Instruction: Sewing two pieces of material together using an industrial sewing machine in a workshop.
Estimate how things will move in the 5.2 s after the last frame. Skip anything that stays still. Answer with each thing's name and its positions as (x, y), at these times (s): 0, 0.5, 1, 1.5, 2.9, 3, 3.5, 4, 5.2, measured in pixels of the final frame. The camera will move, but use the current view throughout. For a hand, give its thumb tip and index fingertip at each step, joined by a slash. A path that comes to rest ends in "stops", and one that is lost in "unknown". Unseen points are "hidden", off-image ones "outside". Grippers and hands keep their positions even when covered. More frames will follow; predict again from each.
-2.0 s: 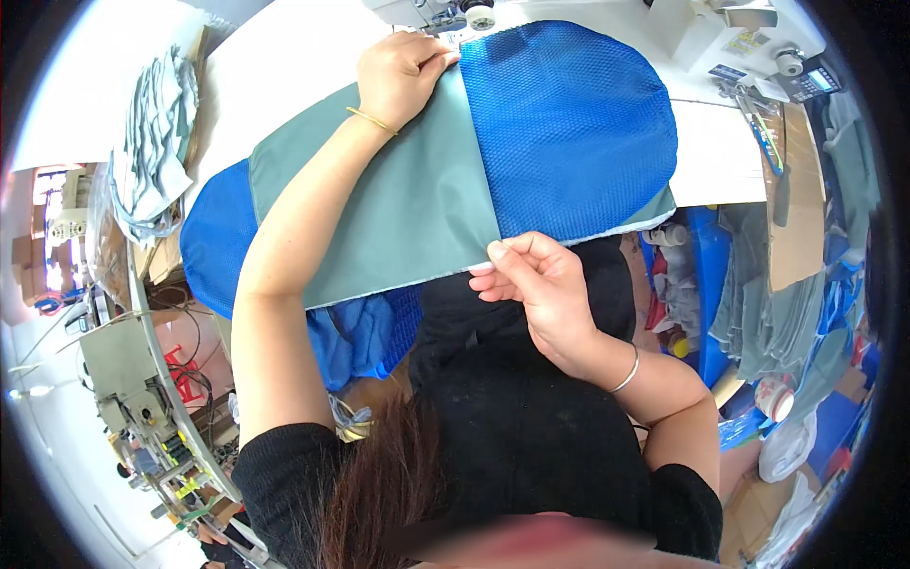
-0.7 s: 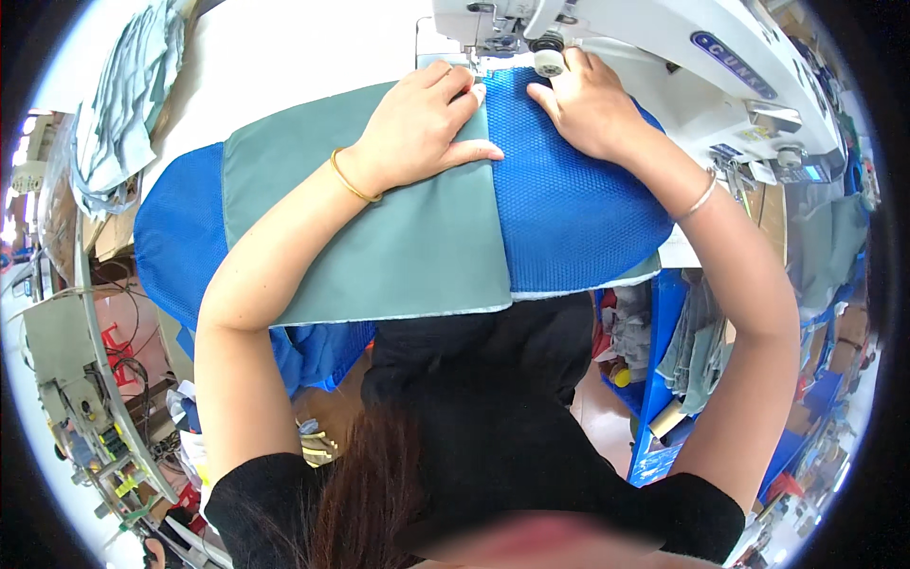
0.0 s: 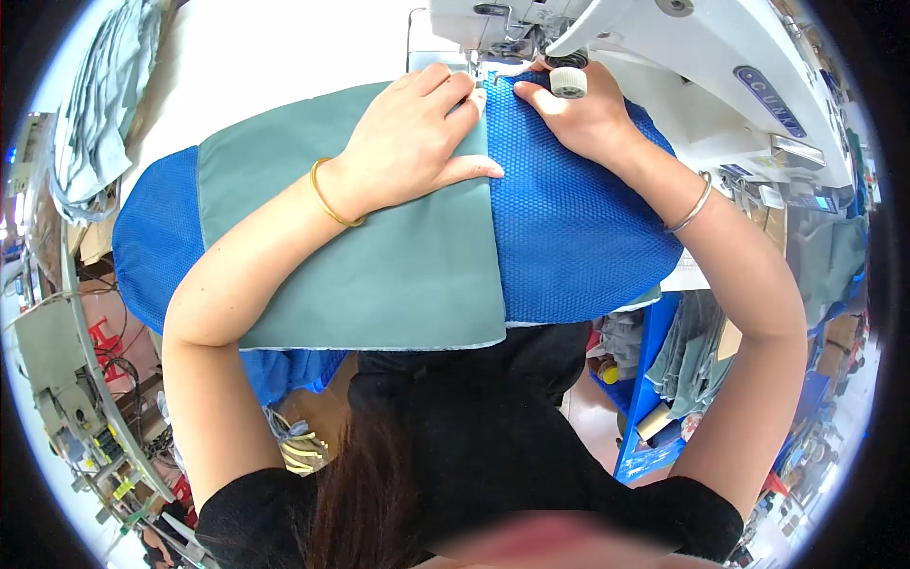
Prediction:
green fabric panel with blue end: (363, 245) (365, 265) (367, 264) (366, 262) (369, 256) (368, 257) (364, 252) (365, 255) (302, 211)
rounded blue mesh piece: (580, 220) (579, 241) (577, 241) (579, 242) (581, 232) (580, 232) (583, 225) (586, 222) (579, 196)
left hand: (492, 175)/(466, 110) (491, 197)/(470, 134) (491, 196)/(484, 119) (491, 189)/(485, 115) (488, 178)/(476, 111) (487, 177)/(472, 114) (487, 174)/(477, 109) (485, 180)/(469, 132) (367, 239)/(399, 229)
right hand: (519, 86)/(530, 77) (517, 108)/(513, 91) (519, 109)/(503, 99) (520, 110)/(502, 98) (526, 111)/(530, 112) (528, 111)/(534, 114) (530, 109)/(538, 117) (524, 99)/(504, 94) (513, 304)/(508, 285)

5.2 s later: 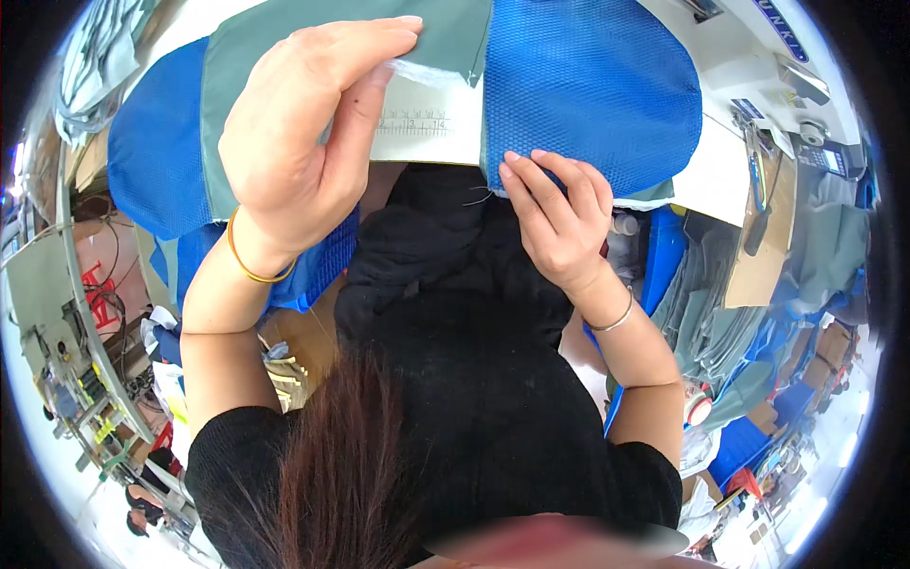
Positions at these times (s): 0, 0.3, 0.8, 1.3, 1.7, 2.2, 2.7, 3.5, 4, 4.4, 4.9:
green fabric panel with blue end: (313, 14) (346, 47) (372, 54) (386, 36) (384, 21) (392, 15) (385, 51) (368, 71) (357, 84) (357, 78) (349, 88)
rounded blue mesh piece: (590, 88) (593, 91) (611, 85) (611, 85) (611, 85) (611, 85) (597, 94) (582, 114) (585, 114) (589, 102) (594, 92)
left hand: (371, 57)/(406, 33) (398, 150)/(434, 105) (426, 156)/(472, 113) (421, 140)/(467, 104) (432, 122)/(477, 92) (449, 127)/(480, 112) (451, 177)/(459, 159) (450, 187)/(458, 170) (465, 194)/(470, 180) (460, 191)/(476, 179) (465, 210)/(487, 183)
right hand: (517, 194)/(513, 170) (507, 205)/(506, 170) (508, 99)/(482, 94) (507, 112)/(493, 77) (485, 101)/(454, 68) (476, 121)/(480, 78) (504, 188)/(506, 177) (501, 192)/(501, 180) (500, 196)/(501, 178) (498, 198)/(495, 170) (501, 199)/(496, 178)

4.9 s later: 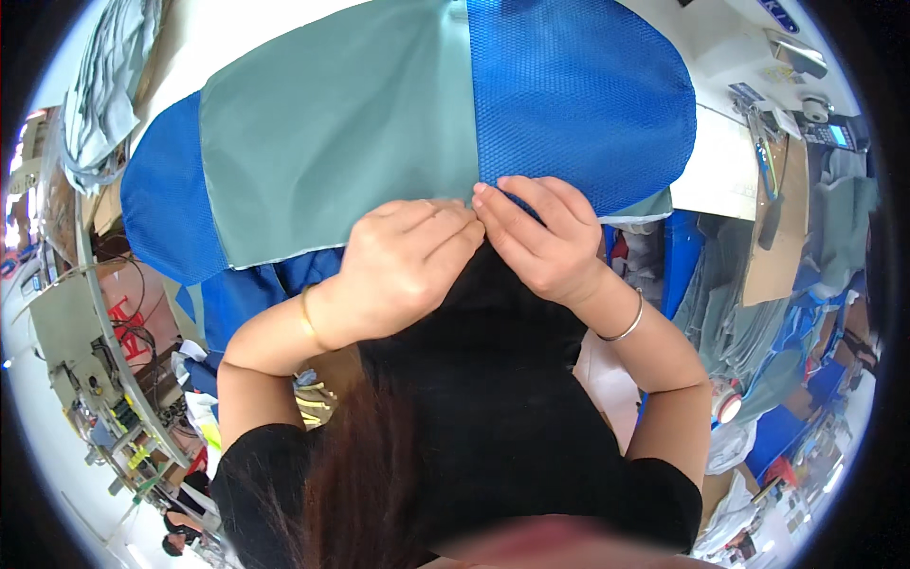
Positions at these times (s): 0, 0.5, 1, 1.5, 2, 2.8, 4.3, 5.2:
green fabric panel with blue end: (334, 135) (323, 131) (326, 121) (325, 119) (322, 100) (319, 69) (304, 74) (301, 100)
rounded blue mesh piece: (580, 102) (580, 91) (577, 90) (578, 84) (569, 63) (569, 33) (567, 44) (568, 43)
left hand: (461, 242)/(479, 214) (483, 156)/(485, 105) (495, 177)/(484, 108) (497, 179)/(487, 110) (490, 137)/(479, 73) (448, 141)/(472, 80) (443, 104)/(464, 91) (443, 107)/(466, 94)
right hand: (498, 225)/(490, 206) (495, 231)/(492, 211) (494, 240)/(491, 216) (497, 237)/(491, 212) (492, 196)/(480, 170) (494, 147)/(481, 121) (506, 142)/(501, 122) (512, 149)/(497, 126)

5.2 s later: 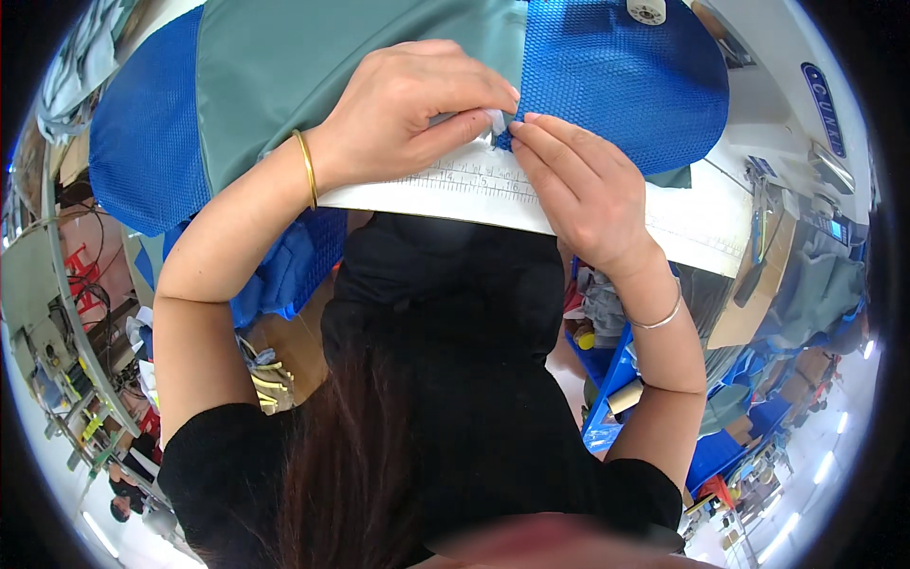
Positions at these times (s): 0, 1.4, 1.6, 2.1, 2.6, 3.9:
green fabric panel with blue end: (313, 71) (327, 63) (328, 62) (336, 65) (327, 53) (342, 20)
left hand: (474, 114)/(504, 106) (494, 123)/(504, 113) (486, 131)/(504, 116) (466, 151)/(494, 132) (464, 162)/(495, 136) (475, 123)/(508, 87)
right hand: (533, 173)/(526, 147) (524, 175)/(539, 153) (524, 183)/(545, 166) (521, 178)/(525, 151) (524, 184)/(529, 157) (530, 171)/(518, 141)

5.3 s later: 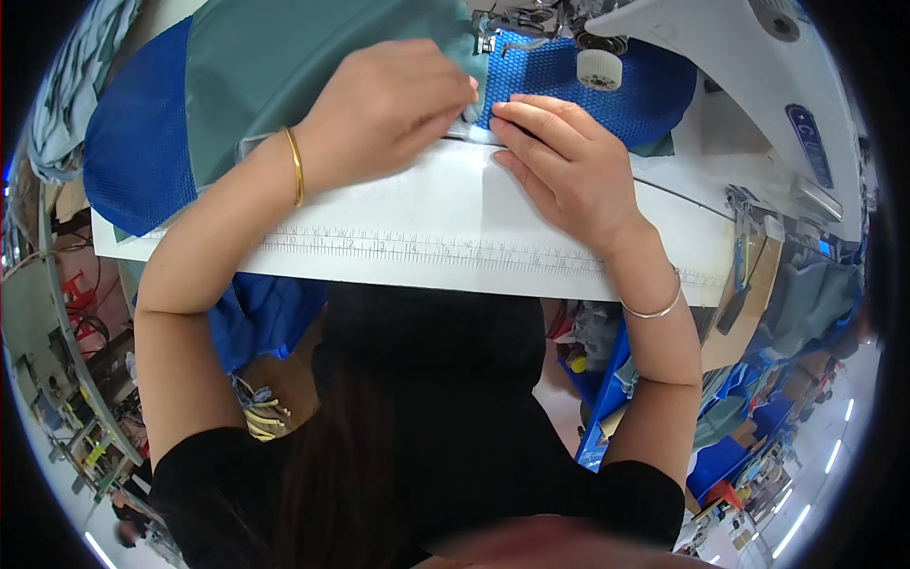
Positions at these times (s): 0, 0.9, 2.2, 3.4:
green fabric panel with blue end: (299, 64) (306, 56) (305, 36) (288, 21)
rounded blue mesh piece: (597, 100) (615, 106) (582, 66) (562, 50)
left hand: (443, 103)/(468, 94) (441, 139)/(477, 120) (464, 136)/(474, 85) (451, 44)/(451, 17)
right hand: (502, 157)/(498, 128) (502, 161)/(498, 135) (503, 117)/(501, 88) (544, 83)/(558, 67)

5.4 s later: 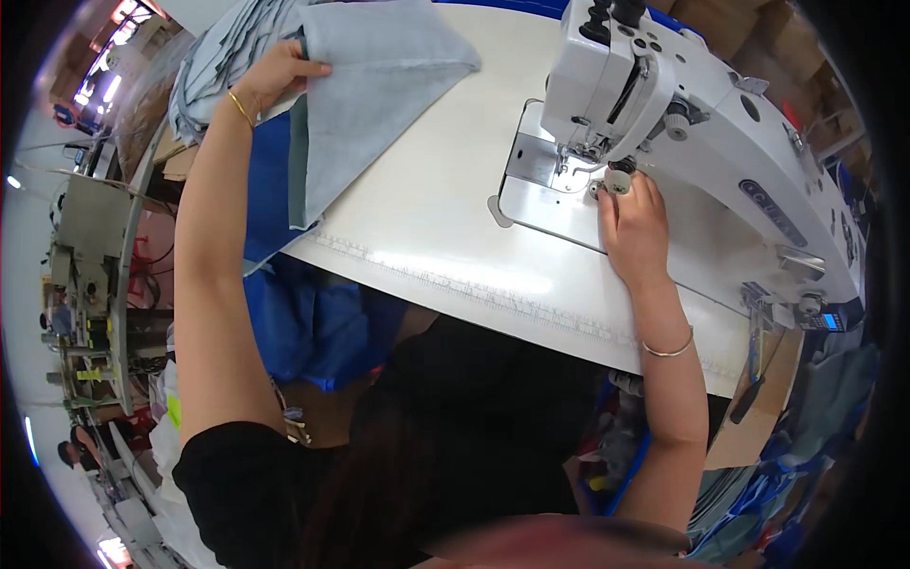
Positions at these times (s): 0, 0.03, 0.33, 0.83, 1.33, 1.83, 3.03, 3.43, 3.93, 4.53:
green fabric panel with blue end: (355, 100) (356, 100) (358, 112) (376, 127) outside (359, 237) (373, 288) (365, 263) (362, 241) (355, 49)
left hand: (328, 66)/(328, 64) (328, 74)/(327, 72) (328, 108)/(327, 103) (351, 100)/(349, 97) outside (237, 232)/(248, 219) (265, 233)/(276, 225) (270, 230)/(279, 224) (285, 223)/(297, 211) outside
right hand: (604, 198)/(614, 177) (604, 198)/(614, 176) (602, 198)/(612, 176) (601, 198)/(606, 181) (586, 310)/(595, 279) (489, 324)/(483, 301) (443, 368)/(446, 334) (419, 345)/(422, 304) (382, 313)/(396, 294) outside/(572, 547)

